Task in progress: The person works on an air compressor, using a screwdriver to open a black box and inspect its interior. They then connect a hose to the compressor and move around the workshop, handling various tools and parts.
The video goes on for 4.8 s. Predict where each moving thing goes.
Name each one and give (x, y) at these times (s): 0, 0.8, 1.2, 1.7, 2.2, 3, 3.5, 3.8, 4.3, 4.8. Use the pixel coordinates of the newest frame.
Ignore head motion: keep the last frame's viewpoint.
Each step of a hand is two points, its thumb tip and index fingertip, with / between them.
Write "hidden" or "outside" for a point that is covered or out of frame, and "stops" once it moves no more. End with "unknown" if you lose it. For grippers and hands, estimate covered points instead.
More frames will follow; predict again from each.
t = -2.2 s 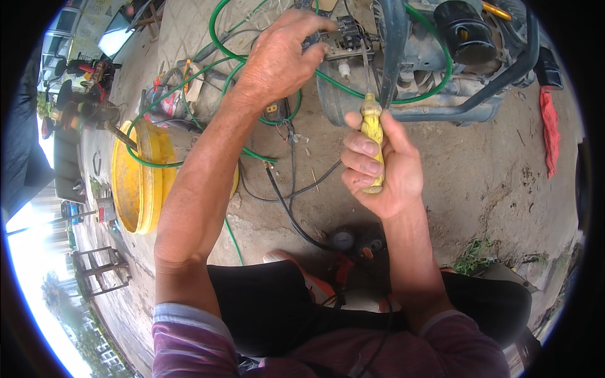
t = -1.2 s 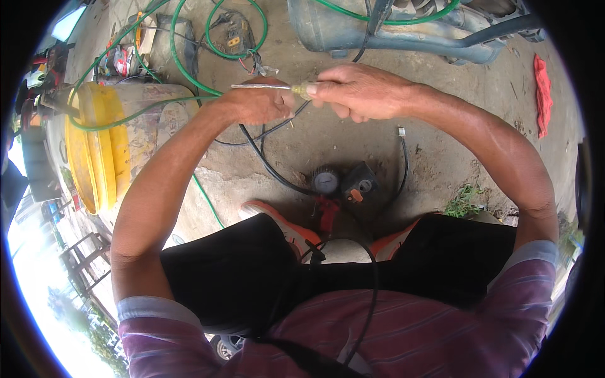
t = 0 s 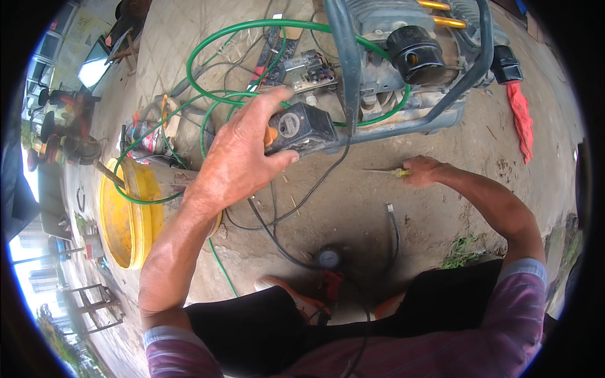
black switch cover with orange knob: (302, 129) (298, 100) (204, 85) (239, 84) (253, 91) (327, 156) (318, 156) (318, 152) (324, 128) (328, 124)
left hand: (290, 154)/(288, 95) (259, 124)/(228, 62) (151, 87)/(200, 61) (165, 78)/(202, 59) (193, 79)/(238, 67) (246, 80)/(317, 77) (278, 96)/(317, 86) (258, 88)/(316, 76) (168, 82)/(315, 61) (230, 62)/(318, 64)
right hand: (404, 182)/(411, 175) (403, 182)/(407, 173) (402, 182)/(406, 173) (403, 182)/(407, 172) (339, 210)/(331, 124) (314, 222)/(311, 48) (302, 219)/(309, 72) (299, 209)/(303, 69) (309, 182)/(320, 50) (310, 178)/(327, 48)

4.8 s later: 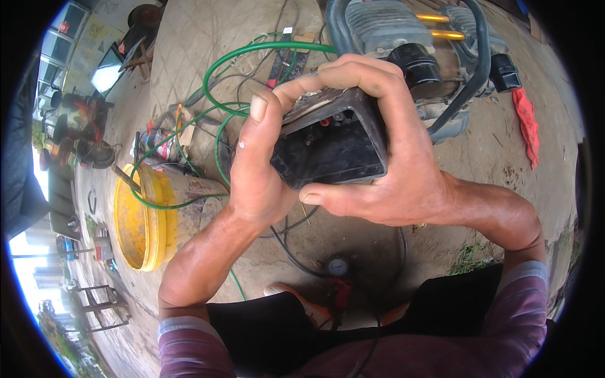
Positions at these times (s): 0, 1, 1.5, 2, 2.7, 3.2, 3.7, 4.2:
black switch cover with orange knob: (328, 140) (331, 142) (327, 139) (331, 138) (328, 142) (317, 156) (284, 161) (278, 174)
left hand: (247, 85)/(324, 82) (308, 132)/(307, 100) (298, 133)/(290, 105) (305, 130)/(295, 108) (308, 184)/(312, 108) (277, 184)/(285, 113) (266, 176)/(280, 115) (268, 173)/(291, 126)
right hand: (317, 186)/(330, 72) (321, 185)/(319, 80) (315, 178)/(307, 78) (320, 173)/(303, 81) (315, 213)/(323, 87) (316, 207)/(319, 112) (306, 216)/(304, 113) (316, 216)/(300, 131)

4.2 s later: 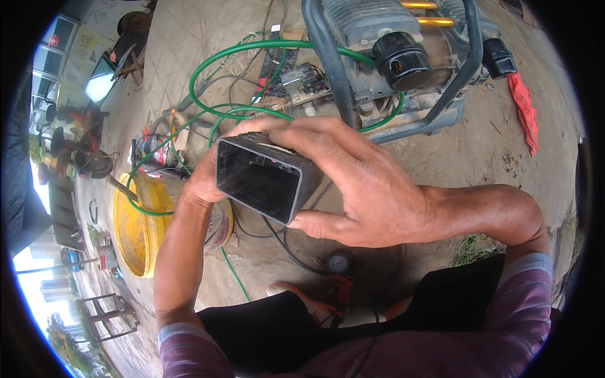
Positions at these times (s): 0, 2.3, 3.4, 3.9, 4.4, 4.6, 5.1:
black switch cover with orange knob: (267, 177) (310, 128) (274, 118) (265, 75) (293, 74) (300, 78) (235, 75)
left hand: (257, 176)/(279, 126) (261, 168)/(269, 103) (266, 135)/(242, 99) (254, 78)/(238, 59) (283, 74)/(271, 57) (289, 77)/(278, 55) (208, 83)/(216, 66)
right hand: (307, 218)/(284, 132) (344, 116)/(304, 129) (326, 182)/(328, 173) (334, 188)/(333, 185) stops

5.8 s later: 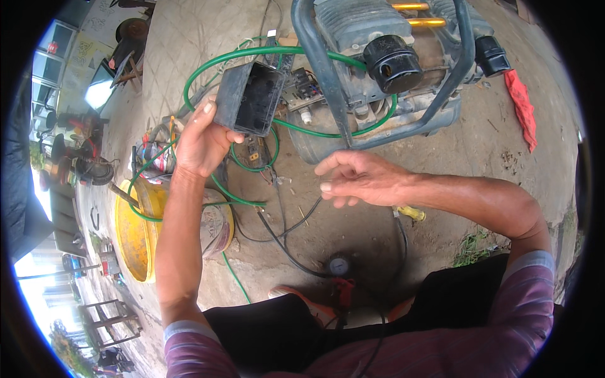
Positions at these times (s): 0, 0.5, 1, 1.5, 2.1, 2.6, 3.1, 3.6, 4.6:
black switch cover with orange knob: (249, 98) (307, 171) (300, 161) (235, 138) (242, 135) (265, 82) (289, 76) (299, 82) (300, 83)
left hand: (211, 104)/(231, 92) (276, 180)/(268, 153) (269, 183)/(285, 124) (195, 122)/(245, 109) (201, 121)/(245, 106) (260, 90)/(238, 56) (291, 85)/(269, 56) (298, 88)/(293, 59) (289, 88)/(287, 66)
right hand: (324, 186)/(323, 176) (318, 157)/(315, 178) (331, 137)/(319, 195) (333, 142)/(320, 195) (332, 146)/(322, 193) (332, 152)/(327, 194) (336, 155)/(331, 193) (339, 155)/(334, 192) (334, 158)/(331, 190)

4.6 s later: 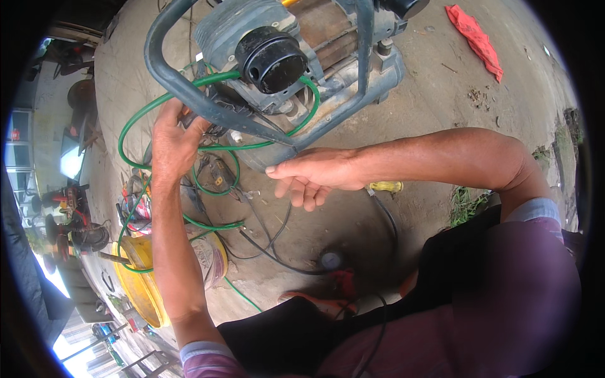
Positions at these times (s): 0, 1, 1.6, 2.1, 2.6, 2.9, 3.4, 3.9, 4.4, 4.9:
black switch cover with orange knob: (213, 109) (213, 112) (207, 121) stops
gray extension socket with orange switch: (220, 174) (220, 174) (220, 174) (220, 174) (220, 174) (217, 174) (219, 172) (241, 195) (245, 197) (249, 194)
black power plug with cord: hidden hidden hidden hidden hidden hidden hidden (186, 179) (203, 164) (206, 173)
left hand: (210, 116)/(201, 94) (205, 123)/(198, 98) (180, 144)/(167, 121) (227, 206)/(224, 201) (221, 184)/(215, 179) (218, 174)/(206, 170) (232, 182)/(209, 168) (222, 209)/(214, 184) (202, 184)/(194, 178) (204, 192)/(199, 185)
right hand: (270, 169)/(285, 197) (265, 154)/(280, 173) (308, 155)/(318, 164) (330, 165)/(342, 166) (333, 179)/(343, 179) (336, 184)/(348, 184) (300, 203)/(305, 193) (248, 213)/(239, 178) (254, 210)/(243, 178) (265, 198)/(245, 174)

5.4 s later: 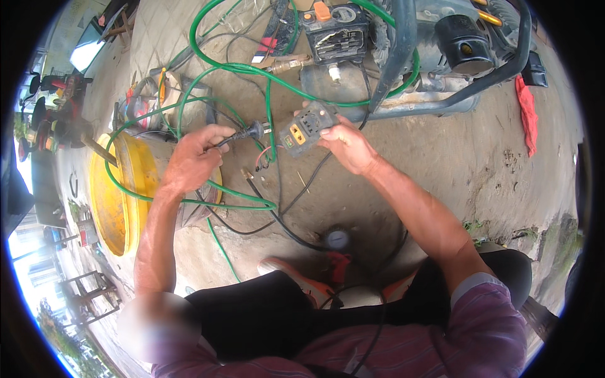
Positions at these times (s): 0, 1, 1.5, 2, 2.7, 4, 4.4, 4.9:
gray extension socket with orange switch: (307, 128) (299, 125) (298, 125) (295, 126) (298, 126) (296, 134) (287, 136) (288, 142)
black power plug with cord: (253, 131) (274, 127) (276, 127) (274, 128) (280, 131) (282, 143) (278, 133) (288, 138)
left hand: (220, 153)/(229, 136) (253, 144)/(253, 128) (255, 144)/(256, 127) (253, 145)/(256, 127) (262, 151)/(264, 135) (273, 157)/(270, 144) (260, 143)/(256, 133) (238, 139)/(234, 129)
right hand: (324, 132)/(306, 110) (319, 128)/(295, 104) (321, 128)/(292, 103) (312, 129)/(291, 107) (301, 138)/(295, 123) (294, 156)/(285, 137) (296, 151)/(305, 127) (300, 172)/(301, 160)

